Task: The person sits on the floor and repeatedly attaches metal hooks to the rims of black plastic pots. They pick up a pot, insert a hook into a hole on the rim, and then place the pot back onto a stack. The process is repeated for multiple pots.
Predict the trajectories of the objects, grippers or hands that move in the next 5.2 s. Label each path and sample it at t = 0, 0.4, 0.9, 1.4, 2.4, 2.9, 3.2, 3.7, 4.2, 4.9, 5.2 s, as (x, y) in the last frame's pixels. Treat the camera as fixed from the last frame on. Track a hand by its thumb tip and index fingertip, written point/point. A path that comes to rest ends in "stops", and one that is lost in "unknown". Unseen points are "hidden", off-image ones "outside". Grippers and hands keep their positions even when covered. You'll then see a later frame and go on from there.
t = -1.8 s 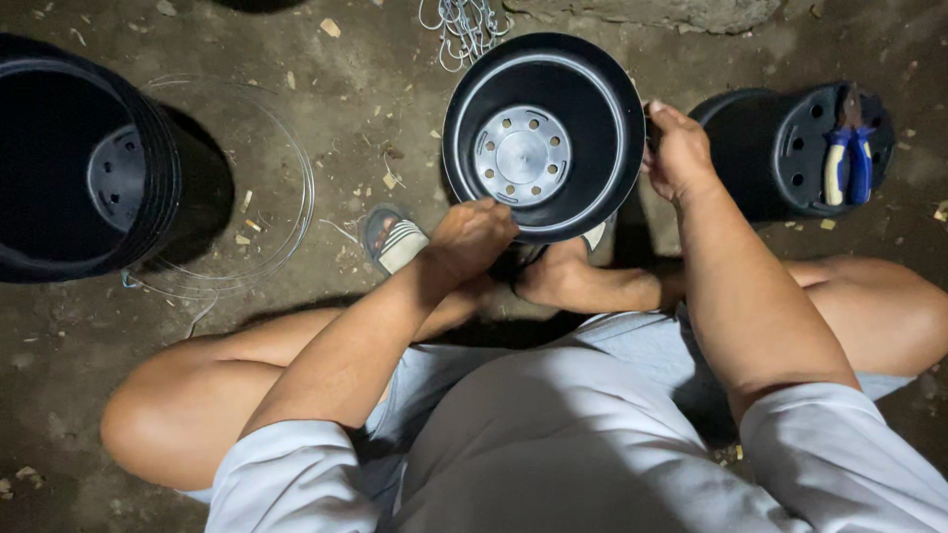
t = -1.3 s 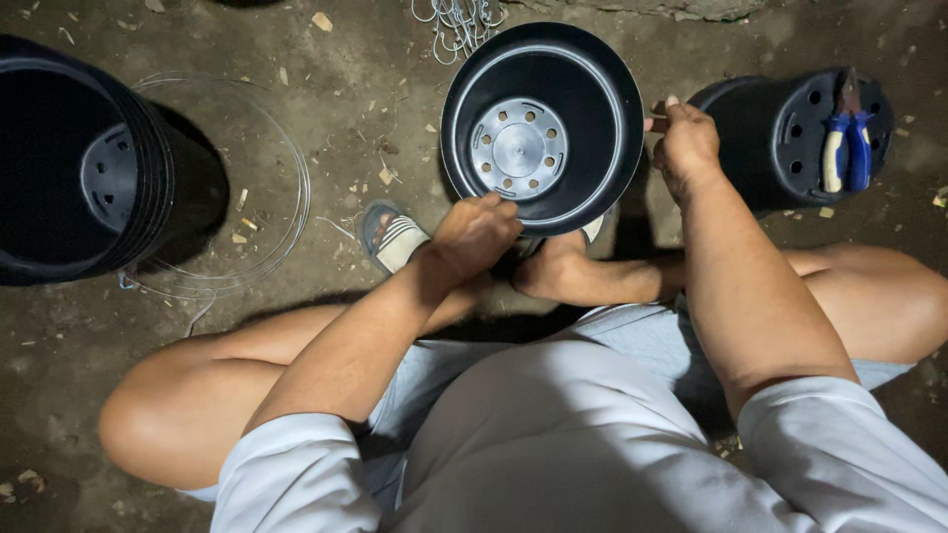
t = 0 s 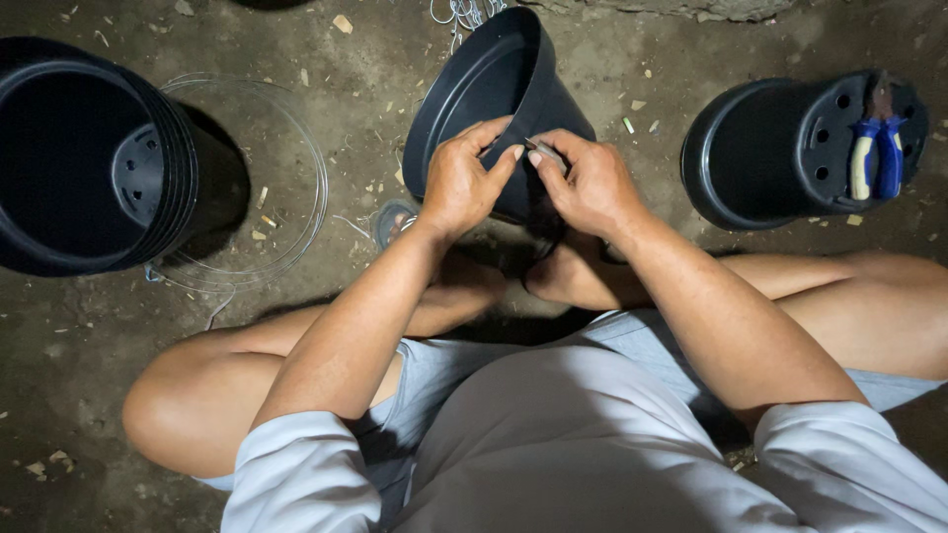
small metal punch tool: (544, 151) hidden hidden hidden hidden (568, 178) (587, 160) (629, 86) (624, 120) hidden hidden
left hand: (517, 149)/(508, 117) (519, 157)/(513, 113) (517, 154)/(507, 116) (520, 156)/(510, 116) (531, 172)/(533, 125) (512, 156)/(499, 101) (554, 177)/(540, 136) (415, 139)/(414, 118) (491, 189)/(487, 173) (520, 227)/(518, 223) (532, 224)/(524, 222)
right hand: (537, 158)/(537, 144) (548, 157)/(556, 148) (536, 153)/(545, 142) (534, 152)/(542, 139) (542, 155)/(555, 144) (565, 180)/(562, 167) (558, 166)/(580, 134) (605, 86)/(604, 84) (634, 90)/(618, 102) (614, 124)/(606, 137) (603, 125)/(599, 143)

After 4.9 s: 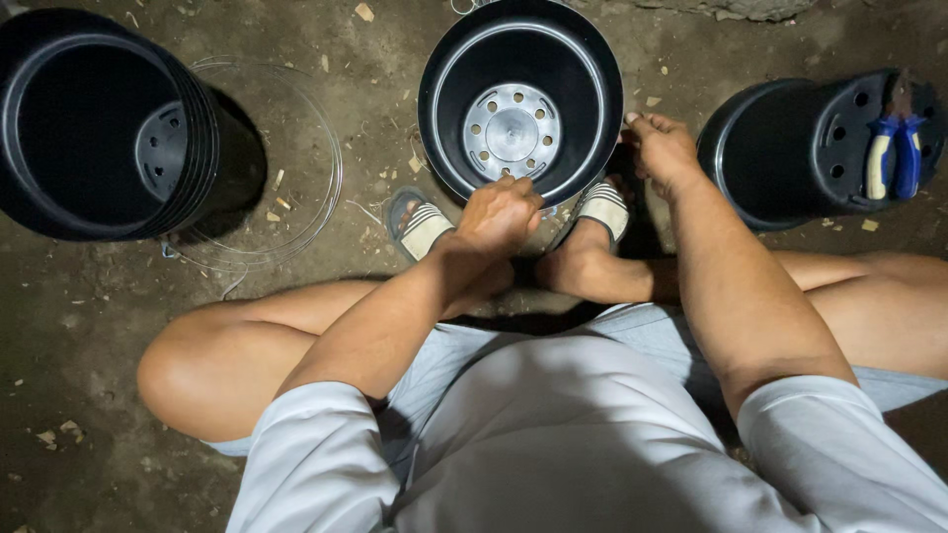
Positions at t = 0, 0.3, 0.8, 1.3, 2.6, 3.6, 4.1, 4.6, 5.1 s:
black plastic pot: (520, 104) (520, 102) (518, 96) (491, 88) (481, 82) (497, 82) (490, 97) outside hidden
left hand: (534, 216)/(532, 212) (546, 213)/(538, 211) (544, 209)/(541, 198) (509, 118)/(502, 93) (509, 127)/(505, 90) (529, 147)/(537, 100) (461, 96)/(441, 45) outside unknown
right hand: (632, 116)/(624, 130) (622, 117)/(616, 136) (625, 122)/(614, 129) (537, 141)/(535, 117) (522, 125)/(529, 120) (541, 132)/(554, 139) (602, 201)/(609, 195) (595, 211)/(597, 198) (602, 214)/(595, 194)

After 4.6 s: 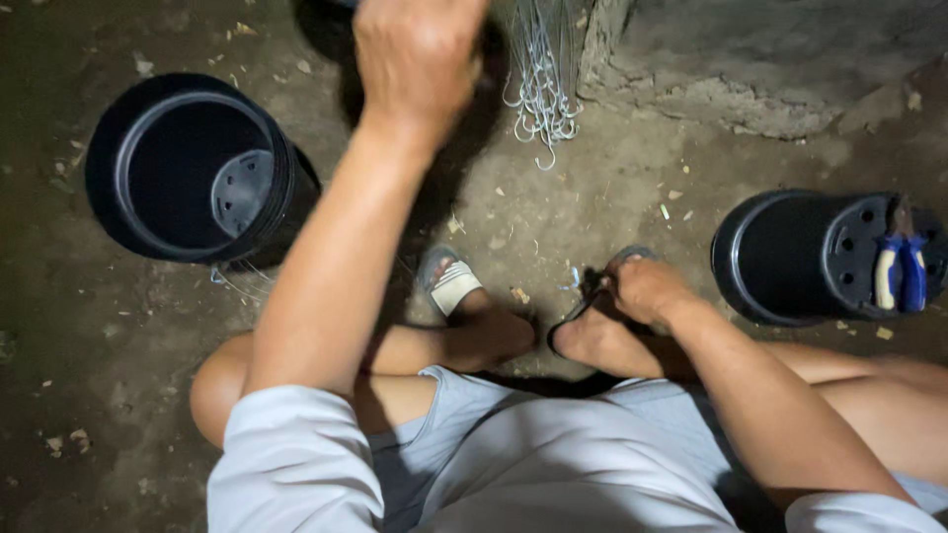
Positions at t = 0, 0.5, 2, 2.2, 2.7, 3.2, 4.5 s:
black plastic pot: (187, 167) (187, 167) (149, 155) (182, 101) (520, 175) (516, 175) (503, 181)
right hand: (610, 287)/(612, 275) (616, 291)/(610, 272) (592, 272)/(599, 266) (594, 268)/(601, 263) (605, 233)/(616, 226) (550, 199)/(551, 186) (546, 188)/(554, 187)

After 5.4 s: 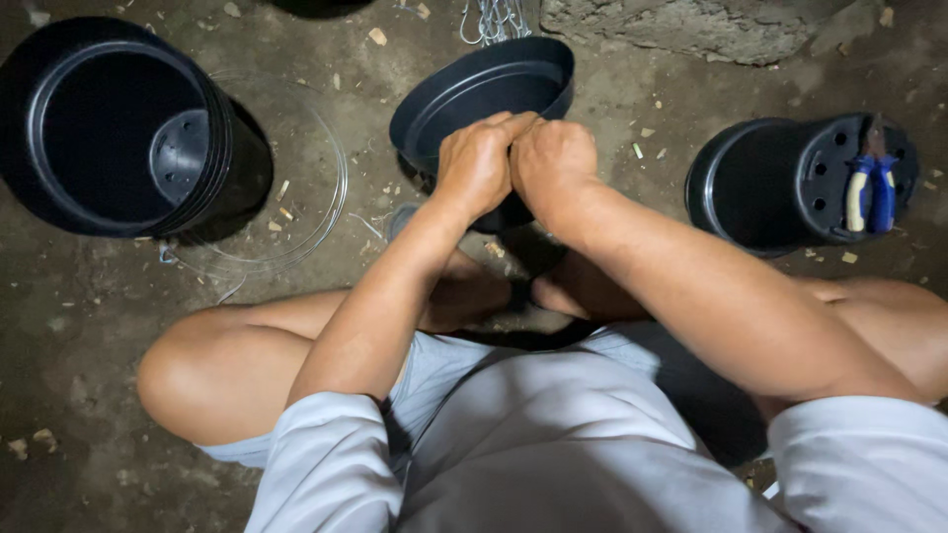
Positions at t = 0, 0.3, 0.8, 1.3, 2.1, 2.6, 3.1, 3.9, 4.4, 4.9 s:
black plastic pot: (486, 121) (485, 128) (482, 124) (566, 144) (573, 146) (525, 125) (524, 119) (510, 118) (513, 115) (524, 122)
small metal punch tool: hidden hidden hidden hidden (688, 154) (608, 151) (556, 155) hidden hidden (613, 151)
left hand: (519, 143)/(531, 112) (521, 159)/(526, 120) (529, 152)/(518, 130) (532, 244)/(530, 240) (528, 242)/(532, 238) (531, 141)/(529, 119) (527, 144)/(521, 123) (532, 148)/(521, 110) (528, 160)/(545, 117) (530, 146)/(520, 103)
right hand: (530, 149)/(536, 141) (539, 154)/(552, 141) (569, 132)/(578, 117) (667, 127)/(658, 132) (703, 139)/(683, 144) (601, 151)/(596, 135) (549, 158)/(548, 146) (545, 153)/(551, 146) (545, 163)/(554, 150) (593, 160)/(604, 150)

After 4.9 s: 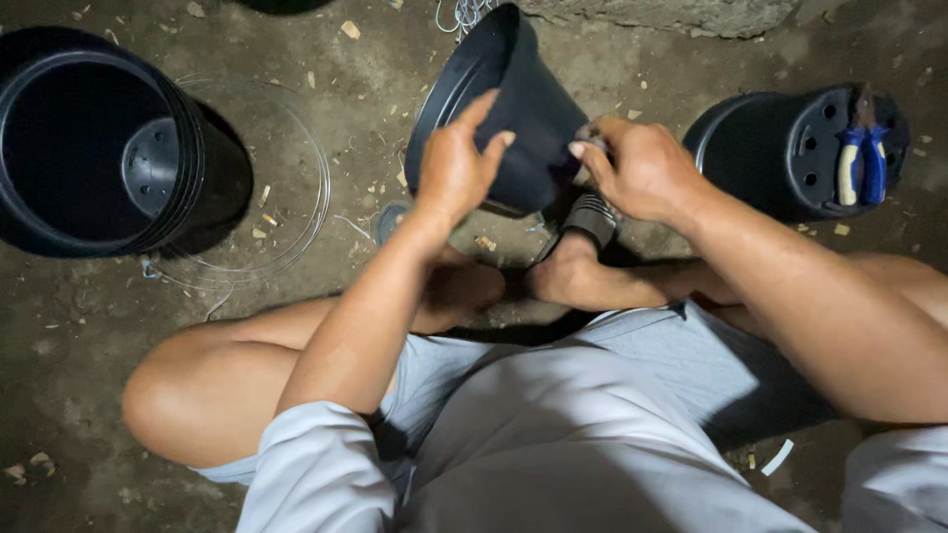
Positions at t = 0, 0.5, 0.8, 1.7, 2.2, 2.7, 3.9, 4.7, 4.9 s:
black plastic pot: (501, 116) (514, 140) (504, 124) (497, 119) (491, 110) (481, 120) (473, 121) (478, 116) (482, 123)
small metal punch tool: (592, 139) (635, 102) (616, 117) hidden hidden (540, 148) (507, 139) hidden hidden
left hand: (509, 139)/(495, 96) (434, 136)/(411, 98) (418, 146)/(416, 129) (529, 223)/(528, 215) (524, 209)/(525, 202) (489, 129)/(481, 113) (499, 144)/(491, 106) (508, 162)/(517, 111) (505, 160)/(509, 106)
right hand: (573, 150)/(584, 139) (611, 107)/(612, 103) (595, 116)/(599, 115) (609, 125)/(598, 139) (602, 136)/(599, 147) (529, 148)/(523, 130) (516, 148)/(519, 142) (523, 161)/(533, 144) (532, 158)/(543, 146)

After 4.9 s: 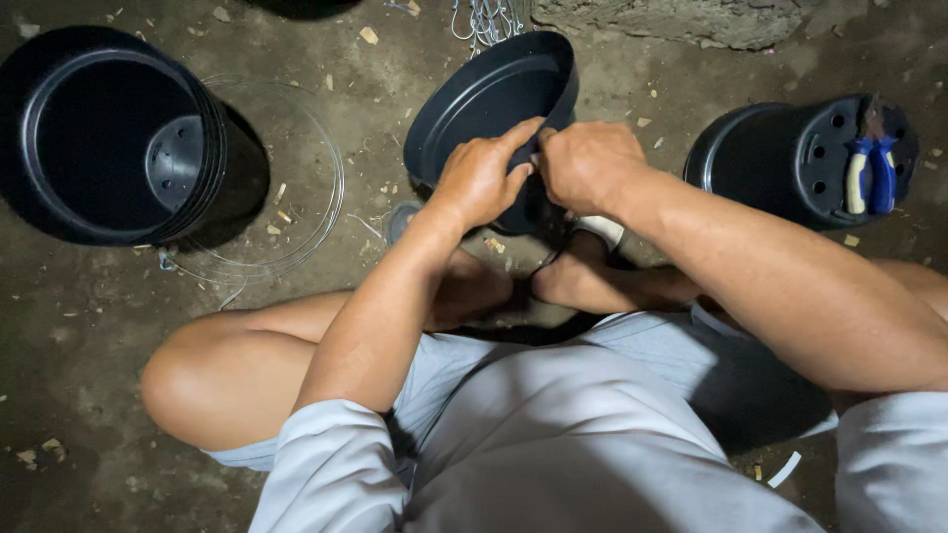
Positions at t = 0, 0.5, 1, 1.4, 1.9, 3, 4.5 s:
black plastic pot: (496, 126) (460, 13) hidden hidden hidden hidden hidden
black plastic pot: (107, 136) (107, 136) (107, 136) (98, 130) (104, 133) (489, 123) (480, 125)
small metal punch tool: hidden hidden hidden hidden hidden (584, 181) (518, 132)
left hand: (518, 163)/(523, 111) (476, 40)/outside unknown
right hand: (545, 162)/(555, 150) (609, 201)/(613, 196) (603, 215)/(612, 212) (595, 217)/(597, 208) (598, 217)/(602, 214) (578, 187)/(576, 172) (518, 137)/(526, 137)

